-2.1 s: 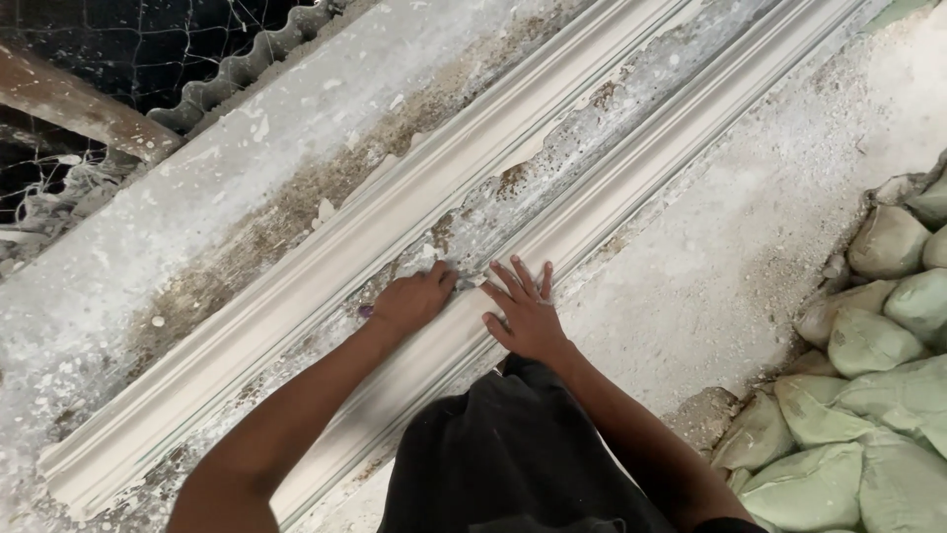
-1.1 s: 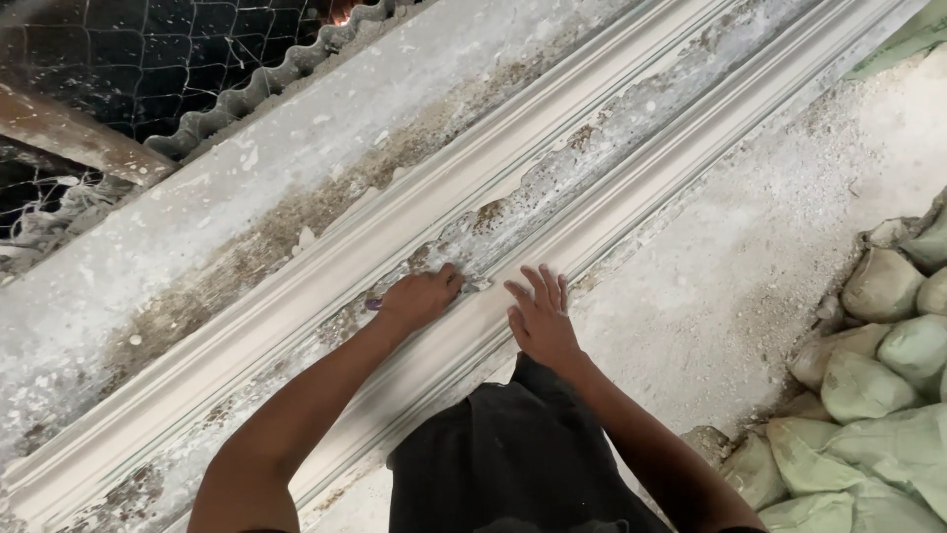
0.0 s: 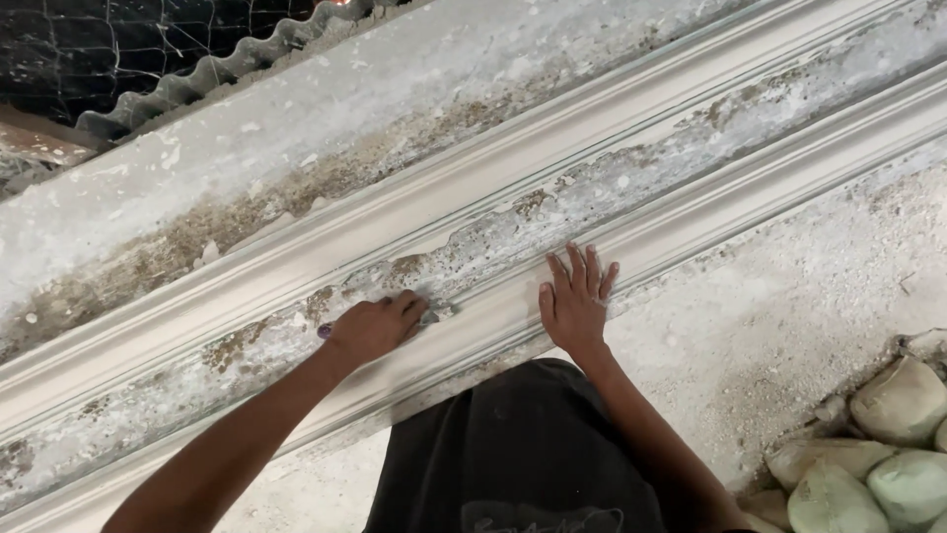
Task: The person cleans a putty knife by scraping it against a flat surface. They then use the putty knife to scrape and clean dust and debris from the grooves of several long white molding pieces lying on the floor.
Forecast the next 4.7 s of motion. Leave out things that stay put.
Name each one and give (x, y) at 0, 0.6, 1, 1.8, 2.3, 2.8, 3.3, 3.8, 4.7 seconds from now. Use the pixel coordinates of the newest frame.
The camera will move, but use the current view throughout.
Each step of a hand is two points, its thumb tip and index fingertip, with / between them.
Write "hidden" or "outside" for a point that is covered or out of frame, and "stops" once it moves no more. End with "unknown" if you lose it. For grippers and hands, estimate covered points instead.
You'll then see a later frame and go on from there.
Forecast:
purple-handled putty knife: (388, 320) (451, 287) (463, 278) (464, 270) (471, 267) (522, 239) (496, 252) (524, 245) (586, 207)
left hand: (415, 328)/(418, 309) (474, 296)/(477, 282) (490, 282)/(494, 273) (492, 275)/(491, 268) (495, 270)/(497, 262) (548, 242)/(548, 233) (521, 256)/(525, 243) (548, 249)/(543, 242) (614, 210)/(610, 205)
right hand: (541, 284)/(548, 254) (551, 285)/(556, 255) (559, 280)/(564, 251) (627, 237)/(627, 212) (619, 251)/(619, 222) (608, 255)/(611, 219) (702, 203)/(706, 172) (708, 202)/(707, 173) (715, 192)/(712, 164)

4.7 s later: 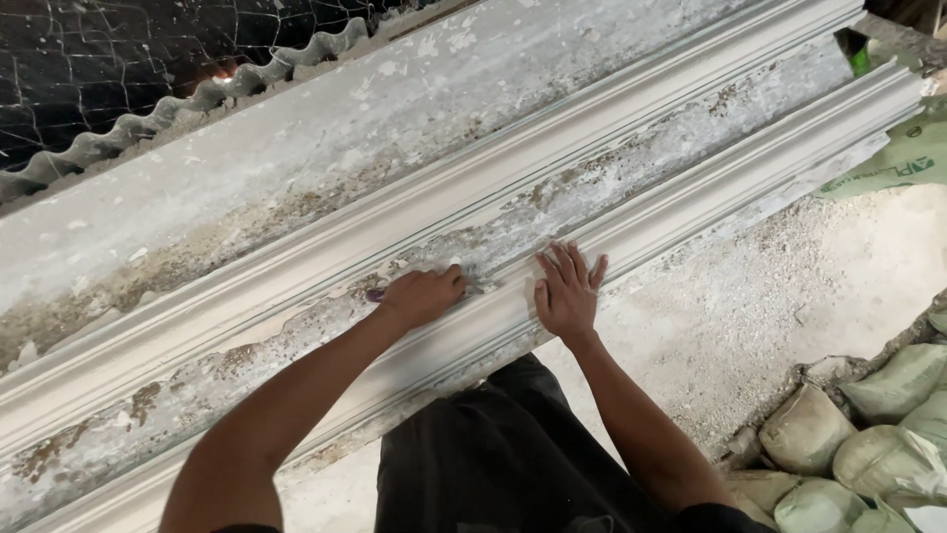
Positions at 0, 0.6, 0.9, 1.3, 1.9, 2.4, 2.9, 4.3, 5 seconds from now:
purple-handled putty knife: (429, 290) (403, 292) (307, 353) (430, 296) (475, 266) (435, 286) (437, 281) (445, 274) (473, 263)
left hand: (454, 294)/(455, 286) (438, 286)/(433, 281) (336, 355)/(343, 342) (446, 296)/(453, 290) (494, 267)/(497, 266) (457, 289)/(461, 283) (459, 284)/(461, 277) (479, 276)/(471, 269) (495, 265)/(497, 258)
right hand: (537, 280)/(536, 253) (541, 277)/(538, 251) (540, 277)/(538, 250) (540, 278)/(536, 250) (542, 278)/(539, 251) (541, 281)/(553, 250) (593, 265)/(610, 235) (609, 244)/(605, 217) (614, 239)/(608, 212)

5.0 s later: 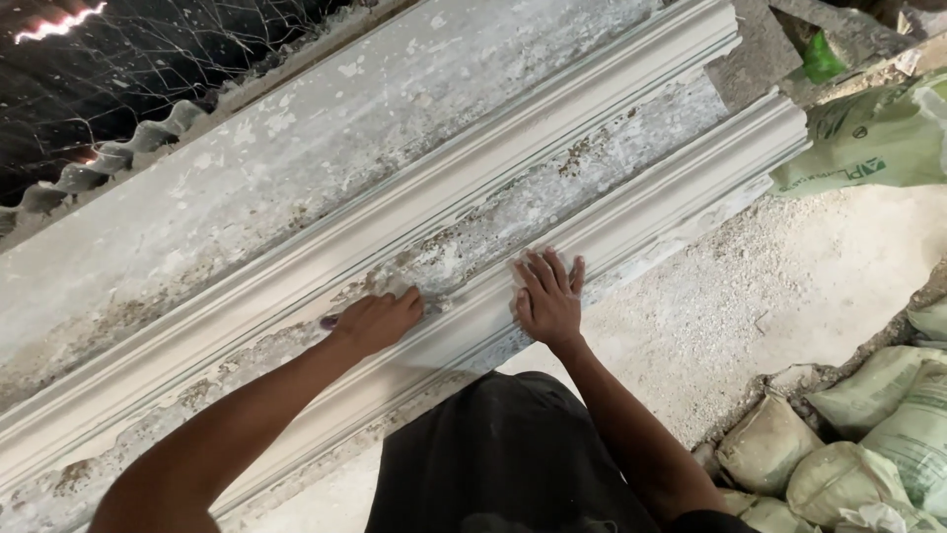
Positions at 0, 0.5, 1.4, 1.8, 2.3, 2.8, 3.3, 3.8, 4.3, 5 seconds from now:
purple-handled putty knife: (385, 314) (382, 321) (416, 293) (405, 302) (427, 287) (413, 301) (396, 296) (397, 308) (393, 316) (441, 268)
left hand: (408, 315)/(412, 305) (405, 320)/(407, 312) (437, 295)/(441, 288) (430, 301)/(433, 295) (455, 282)/(450, 280) (431, 287)/(423, 281) (410, 283)/(407, 269) (422, 294)/(410, 296) (422, 310)/(417, 297) (458, 265)/(457, 257)
right hand: (518, 290)/(512, 260) (515, 295)/(508, 266) (510, 296)/(505, 266) (511, 296)/(506, 268) (506, 296)/(502, 269) (520, 327)/(516, 304) (515, 330)/(511, 314) (483, 317)/(488, 284) (471, 302)/(490, 269) (473, 310)/(495, 275)

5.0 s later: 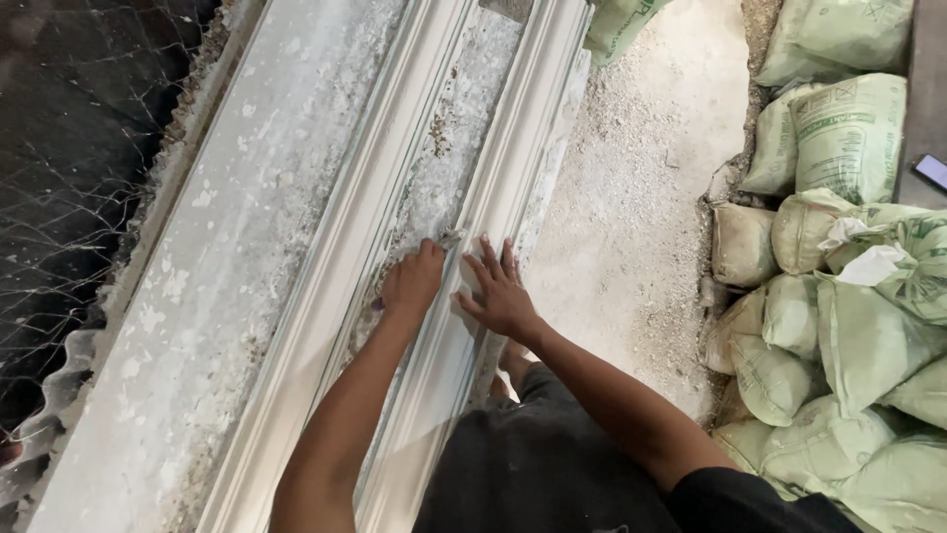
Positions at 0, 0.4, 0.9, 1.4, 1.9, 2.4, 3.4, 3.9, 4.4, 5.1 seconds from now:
purple-handled putty knife: (417, 271) (400, 303) (411, 275) (393, 305) (408, 294) (432, 267) (477, 228) (466, 238) (477, 226) (476, 224)
left hand: (431, 261)/(428, 254) (423, 286)/(421, 286) (430, 264)/(425, 260) (411, 299)/(413, 287) (422, 291)/(430, 274) (447, 266)/(454, 251) (491, 222)/(493, 214) (482, 233)/(483, 225) (491, 221)/(495, 211) (491, 215)/(494, 206)
right hand: (457, 297)/(465, 255) (456, 299)/(464, 258) (459, 297)/(466, 258) (466, 308)/(462, 269) (529, 197)/(532, 163) (543, 172)/(541, 143) (557, 171)/(549, 144) (569, 161)/(563, 135) (565, 146)/(556, 129) (563, 141)/(552, 125)

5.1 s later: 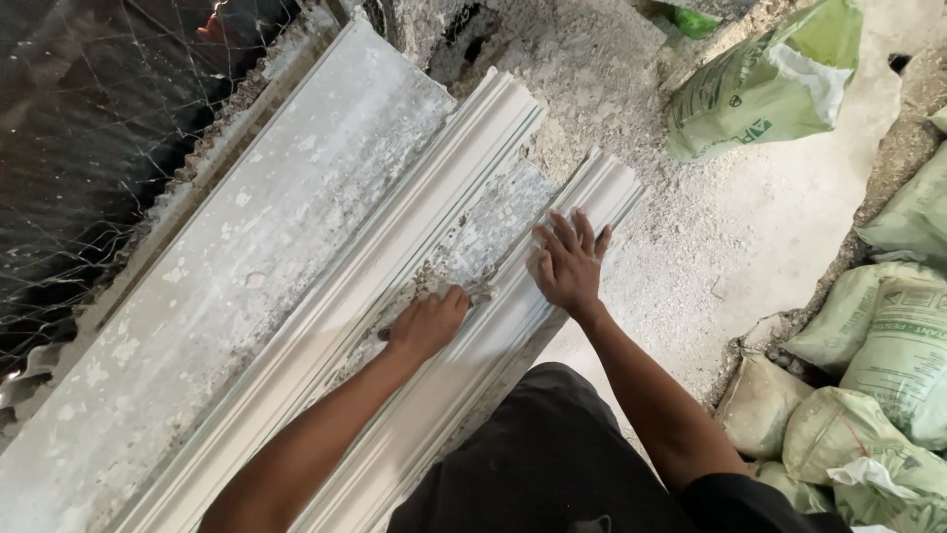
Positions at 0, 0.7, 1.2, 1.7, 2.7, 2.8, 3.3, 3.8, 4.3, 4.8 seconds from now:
purple-handled putty knife: (435, 314) (453, 298) (460, 286) (457, 288) (472, 276) (460, 298) (386, 373) (439, 329) (451, 318) (492, 279)
left hand: (452, 307)/(458, 298) (471, 292)/(475, 282) (478, 279)/(481, 272) (474, 283)/(474, 278) (487, 273)/(489, 267) (475, 293)/(478, 287) (403, 369)/(408, 356) (455, 322)/(458, 312) (467, 311)/(473, 303) (511, 273)/(511, 266)
right hand: (540, 251)/(535, 228) (541, 258)/(530, 232) (540, 259)/(528, 234) (541, 257)/(529, 232) (541, 257)/(529, 236) (537, 265)/(526, 242) (521, 267)/(508, 234) (536, 280)/(525, 246) (568, 242)/(603, 191) (575, 249)/(611, 187)

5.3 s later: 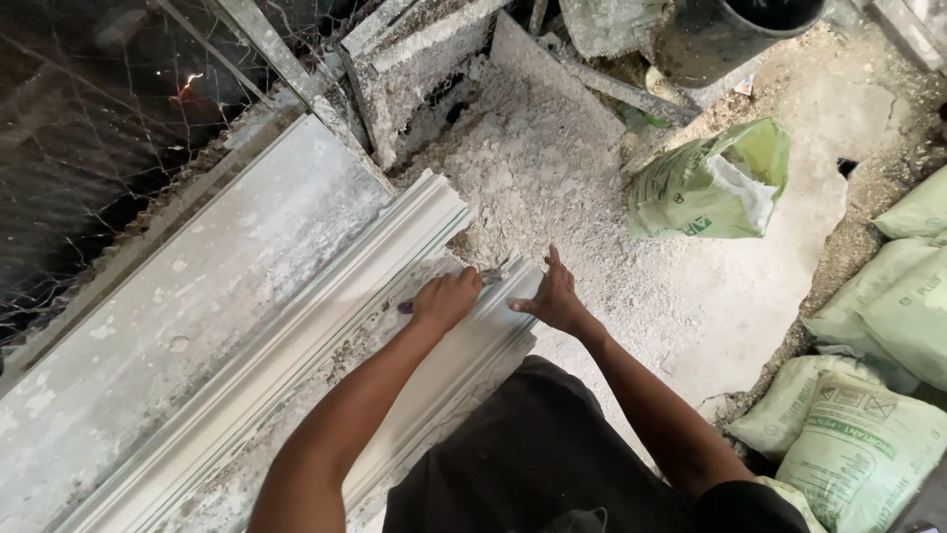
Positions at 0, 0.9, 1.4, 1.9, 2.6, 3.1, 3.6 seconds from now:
purple-handled putty knife: (450, 292) (479, 277) (477, 268) (416, 310) (426, 334) (416, 352) (419, 369)
left hand: (464, 285)/(469, 283) (494, 264)/(490, 266) (505, 254)/(488, 253) (444, 297)/(440, 321) (438, 333)/(440, 306) (429, 352)/(436, 328) (428, 378)/(423, 351)
right hand: (506, 304)/(553, 245) (509, 309)/(556, 249) (518, 308)/(564, 250) (515, 308)/(559, 247) (511, 309)/(555, 249) (513, 315)/(554, 258) (527, 322)/(535, 284)

